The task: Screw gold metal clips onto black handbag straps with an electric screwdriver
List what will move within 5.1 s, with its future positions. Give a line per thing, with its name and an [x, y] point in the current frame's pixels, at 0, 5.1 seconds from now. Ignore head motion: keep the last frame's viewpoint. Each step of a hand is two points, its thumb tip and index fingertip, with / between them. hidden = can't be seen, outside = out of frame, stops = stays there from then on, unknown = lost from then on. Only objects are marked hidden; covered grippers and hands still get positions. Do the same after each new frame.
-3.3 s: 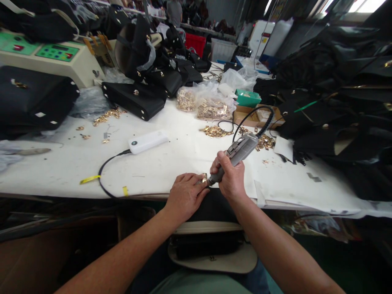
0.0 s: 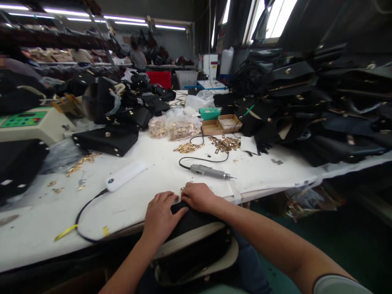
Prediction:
black handbag with cream lining: [195, 239] [121, 127]
left hand: [184, 208]/[179, 198] [143, 232]/[108, 220]
right hand: [183, 199]/[183, 199] [237, 188]/[227, 186]

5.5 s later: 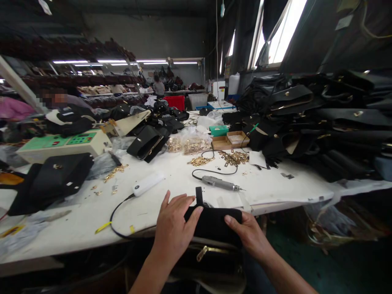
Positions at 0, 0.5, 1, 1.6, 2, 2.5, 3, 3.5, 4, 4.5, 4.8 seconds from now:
black handbag with gold zipper: [211, 241] [210, 238] [210, 236] [211, 233] [211, 231] [211, 227] [204, 225] [199, 213] [197, 217] [200, 244] [201, 244]
gold metal clip: hidden hidden hidden hidden hidden hidden hidden hidden [197, 157] [197, 192] [198, 196]
left hand: [199, 208]/[199, 200] [205, 209]/[207, 214] [206, 210]/[206, 219] [208, 214]/[209, 221] [204, 206]/[206, 213] [202, 206]/[194, 217] [198, 207]/[197, 211] [192, 200]/[193, 204] [190, 196]/[195, 200] [195, 198]/[197, 198] [196, 198]/[197, 198]
right hand: [226, 217]/[220, 222] [210, 207]/[204, 195] [209, 207]/[201, 203] [212, 210]/[210, 210] [228, 195]/[233, 196] [237, 221]/[234, 206] [219, 194]/[218, 192] [200, 157]/[198, 157] [199, 157]/[198, 159] [199, 195]/[196, 191] [200, 196]/[199, 195]

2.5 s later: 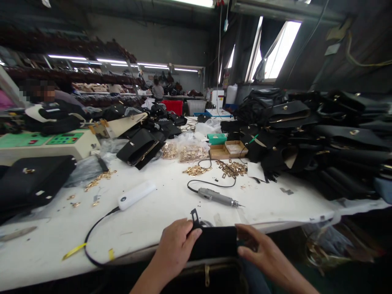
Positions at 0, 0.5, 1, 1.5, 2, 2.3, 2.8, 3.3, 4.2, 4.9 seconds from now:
black handbag with gold zipper: [208, 257] [199, 252] [194, 235] [192, 241] [194, 280] stops
gold metal clip: hidden hidden hidden [194, 168] [193, 210] [194, 214] [192, 216] stops
left hand: [198, 229]/[189, 243] [193, 228]/[191, 232] [186, 219]/[188, 223] [185, 215]/[189, 218] [191, 217]/[192, 216] stops
right hand: [240, 249]/[234, 229] [218, 213]/[217, 210] [197, 167]/[195, 167] [196, 168]/[195, 169] [195, 214]/[192, 208] [196, 214]/[195, 214] [194, 215]/[192, 214] [194, 215]/[191, 217] [194, 216]/[190, 216] [196, 220]/[193, 220]

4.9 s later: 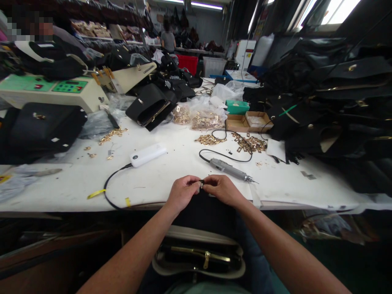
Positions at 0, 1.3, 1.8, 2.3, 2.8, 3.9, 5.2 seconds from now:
left hand: [201, 183]/[202, 183] [202, 193]/[205, 188] [204, 192]/[206, 188] [202, 189]/[202, 181] [200, 193]/[204, 191] [201, 193]/[206, 191] [200, 199]/[208, 192]
right hand: [205, 187]/[202, 187] [209, 192]/[202, 184] [213, 194]/[203, 183] [207, 183]/[202, 182] [205, 180]/[202, 182] [208, 181]/[203, 180] [239, 147]/[238, 148]

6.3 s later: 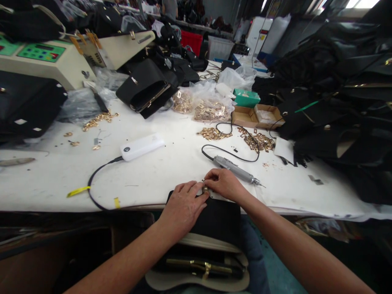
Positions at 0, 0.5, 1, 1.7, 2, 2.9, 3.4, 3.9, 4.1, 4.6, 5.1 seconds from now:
gray electric screwdriver: [235, 170] [235, 170] [235, 170] [238, 161] [247, 161] [235, 160] [236, 160] [229, 152] [226, 151] [219, 152] [211, 153]
black handbag with gold zipper: [202, 243] [199, 241] [203, 241] [205, 237] [204, 246] [203, 246] [202, 245] [204, 246] [203, 245] [204, 243] [205, 236]
left hand: [203, 204]/[210, 195] [203, 202]/[210, 193] [202, 202]/[210, 191] [204, 199]/[210, 190] [212, 206]/[211, 193] [207, 201]/[209, 194] [208, 201]/[209, 194] [208, 202]/[209, 194] [209, 202]/[210, 193] [208, 202]/[209, 194] [205, 199]/[210, 191]
right hand: [207, 183]/[205, 183] [210, 182]/[206, 184] [209, 182]/[205, 183] [237, 168]/[237, 165] [241, 154]/[239, 158] [225, 155]/[226, 158] [226, 155]/[226, 159] [214, 148]/[214, 152] [210, 150]/[211, 154] [203, 160]/[206, 166] [198, 158]/[203, 163]

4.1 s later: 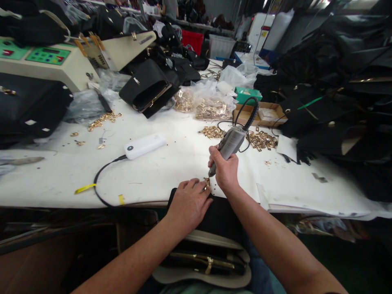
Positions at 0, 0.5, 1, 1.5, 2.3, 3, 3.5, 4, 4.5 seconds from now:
gray electric screwdriver: [227, 149] [220, 150] [213, 151] [281, 142] [303, 143] [256, 161] [243, 164] stops
black handbag with gold zipper: [205, 241] [206, 239] [207, 232] [209, 219] [211, 222] [206, 242] stops
right hand: [212, 147]/[212, 152] [205, 157]/[207, 164] [200, 156]/[204, 161] [265, 140]/[259, 148] [291, 137]/[288, 144] [251, 149]/[245, 158] [237, 153]/[234, 163] stops

